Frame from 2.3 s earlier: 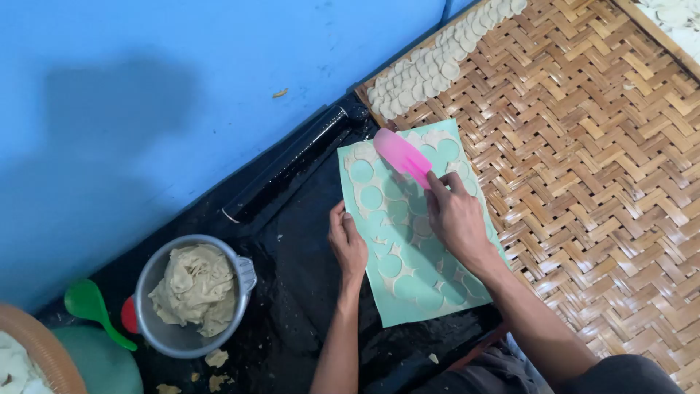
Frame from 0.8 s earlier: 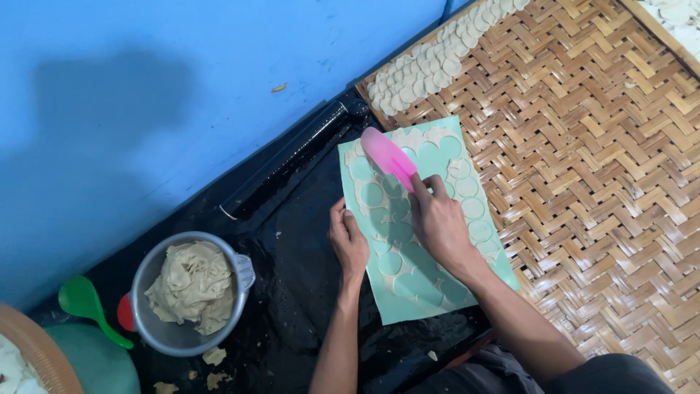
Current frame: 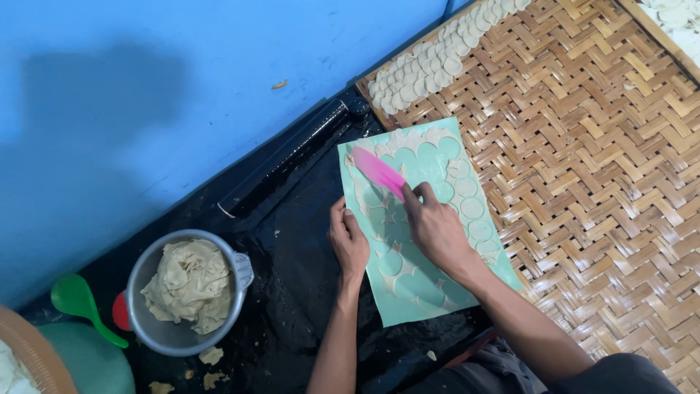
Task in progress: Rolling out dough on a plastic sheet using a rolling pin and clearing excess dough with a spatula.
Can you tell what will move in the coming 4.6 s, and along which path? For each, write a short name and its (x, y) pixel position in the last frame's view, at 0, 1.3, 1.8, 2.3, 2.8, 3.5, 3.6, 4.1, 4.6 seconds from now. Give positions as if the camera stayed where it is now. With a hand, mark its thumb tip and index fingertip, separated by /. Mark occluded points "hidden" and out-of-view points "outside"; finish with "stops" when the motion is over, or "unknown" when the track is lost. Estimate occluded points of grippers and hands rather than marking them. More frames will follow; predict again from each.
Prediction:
pink spatula: (382, 174) (481, 181) (491, 190) (478, 180) (443, 182) (445, 191) (439, 203) (476, 190) (427, 205)
right hand: (408, 209)/(404, 186) (496, 217)/(499, 202) (506, 225)/(512, 215) (496, 213)/(497, 202) (469, 225)/(466, 200) (475, 232)/(467, 208) (476, 240)/(465, 217) (494, 235)/(494, 211) (459, 249)/(447, 217)

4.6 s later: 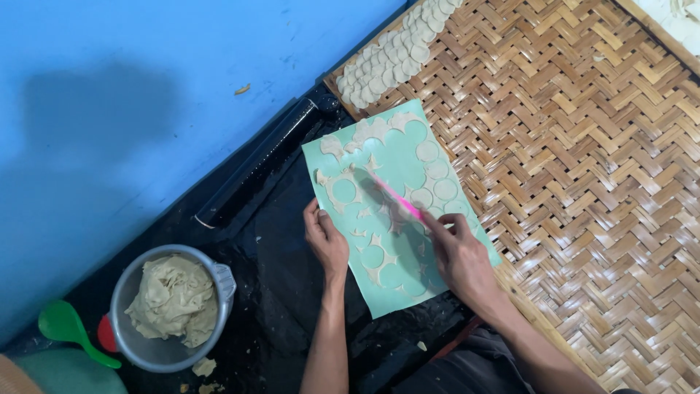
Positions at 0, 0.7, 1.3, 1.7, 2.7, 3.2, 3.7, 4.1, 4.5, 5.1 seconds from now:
pink spatula: (400, 200) (472, 168) (462, 170) (460, 170) (455, 168) (458, 142) (454, 59) (458, 62) (462, 106) (453, 170)
green plastic sheet: (398, 208) (397, 209) (397, 212) (397, 211) (397, 211) (397, 210) (400, 211) (400, 211) (392, 208) (374, 203)
round dough disc: (428, 151) (428, 151) (428, 151) (428, 151) (427, 154) (429, 123) (424, 40) (428, 46) stops
left hand: (322, 211)/(322, 197) (320, 212)/(320, 199) (320, 213)/(321, 199) (320, 215)/(319, 201) (320, 214)/(320, 200) (320, 214)/(321, 200) (322, 214)/(321, 200) (321, 215)/(322, 201) (313, 215)/(315, 202) (299, 212)/(298, 199)
right hand: (436, 241)/(421, 211) (490, 208)/(492, 189) (483, 207)/(483, 191) (487, 207)/(486, 195) (482, 206)/(481, 191) (483, 184)/(477, 173) (469, 94)/(472, 82) (474, 97)/(475, 80) (481, 150)/(484, 129) (475, 205)/(476, 186)

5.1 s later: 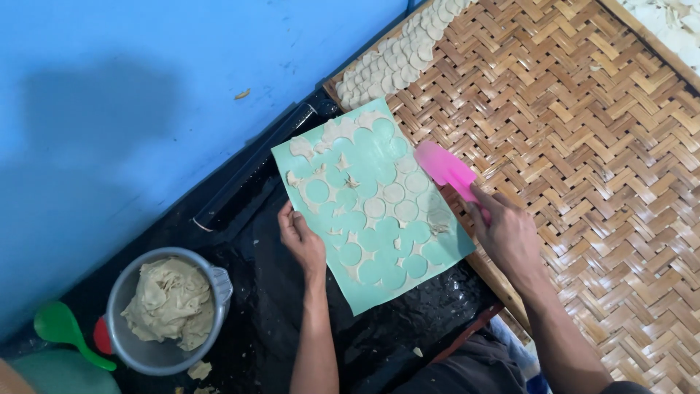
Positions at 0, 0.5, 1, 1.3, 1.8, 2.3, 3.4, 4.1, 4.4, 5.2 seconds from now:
pink spatula: (448, 171) (445, 167) (441, 169) (430, 172) (445, 115) (455, 49) (461, 182) (452, 186) (441, 188) (465, 81)
round dough disc: (407, 165) (407, 165) (407, 165) (399, 162) (414, 103) (423, 37) hidden hidden hidden hidden
round dough disc: (417, 182) (417, 182) (417, 182) (417, 182) (417, 182) (417, 182) (417, 182) (417, 182) (409, 181) (440, 62)
right hand: (470, 206)/(472, 187) (467, 201)/(469, 184) (465, 202)/(466, 186) (464, 202)/(459, 192) (471, 152)/(468, 143) (471, 80)/(471, 75) (485, 217)/(486, 200) (482, 219)/(481, 202) (481, 218)/(474, 206) (483, 120)/(480, 112)

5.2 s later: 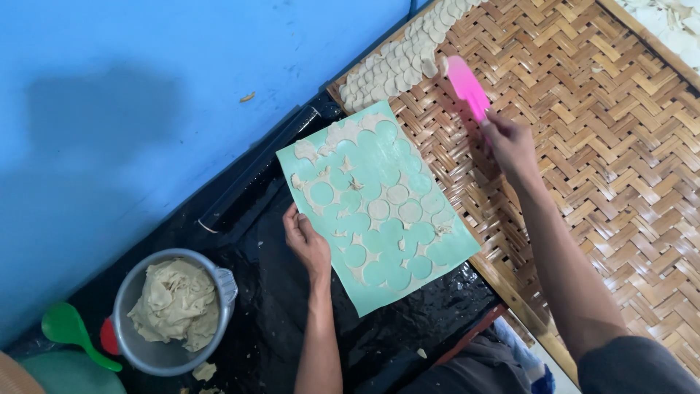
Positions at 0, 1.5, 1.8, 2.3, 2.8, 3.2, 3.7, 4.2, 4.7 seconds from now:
pink spatula: (467, 86) (433, 179) (436, 194) (441, 185) (440, 189) (424, 177) (437, 184) (427, 191) (424, 196)
round dough disc: (443, 67) (437, 48) stops
right hand: (485, 125)/(482, 117) (466, 216)/(464, 196) (475, 228)/(469, 208) (479, 219)/(468, 201) (474, 221)/(471, 202) (456, 208)/(452, 190) (472, 213)/(473, 201) (462, 219)/(458, 203) (464, 220)/(457, 218)

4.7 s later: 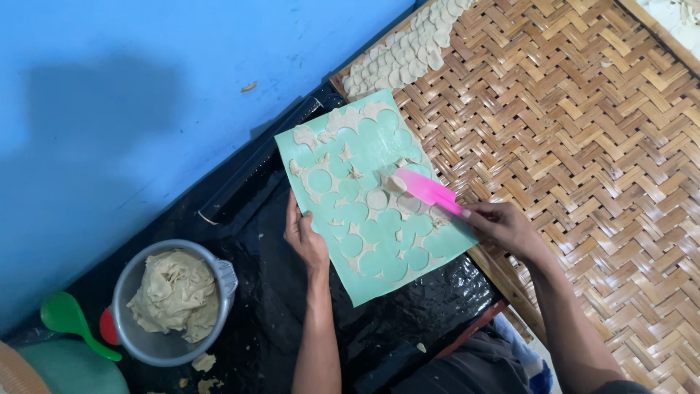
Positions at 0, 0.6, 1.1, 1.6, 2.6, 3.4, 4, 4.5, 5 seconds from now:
pink spatula: (427, 190) (473, 95) (478, 45) (466, 73) (446, 202) (451, 189) (447, 160) (466, 73) (475, 66)
round dough disc: (396, 184) (447, 76) (451, 27) stops
round dough disc: (408, 204) (408, 204) (408, 204) (408, 204) (408, 204) (416, 183) (416, 149) (436, 56) (441, 48)
right hand: (466, 215)/(460, 214) (493, 134)/(493, 126) (491, 78)/(492, 73) (489, 113)/(489, 98) (485, 231)/(480, 210) (492, 218)/(481, 210) (487, 196)/(475, 192) (486, 112)/(484, 103) (492, 104)/(494, 86)

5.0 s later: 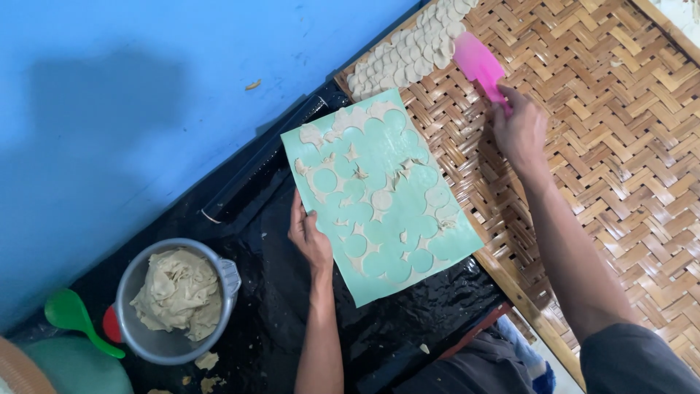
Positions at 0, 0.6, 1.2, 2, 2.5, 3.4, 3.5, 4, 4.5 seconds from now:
pink spatula: (481, 67) (459, 174) (475, 196) (472, 196) (467, 195) (426, 164) (425, 172) (444, 171) (415, 192)
right hand: (498, 105)/(500, 87) (494, 210)/(490, 193) (514, 232)/(512, 211) (511, 230)/(508, 209) (508, 225)/(503, 213) (459, 200)/(457, 185) (460, 205)/(461, 191) (479, 207)/(479, 192) (454, 221)/(447, 208)

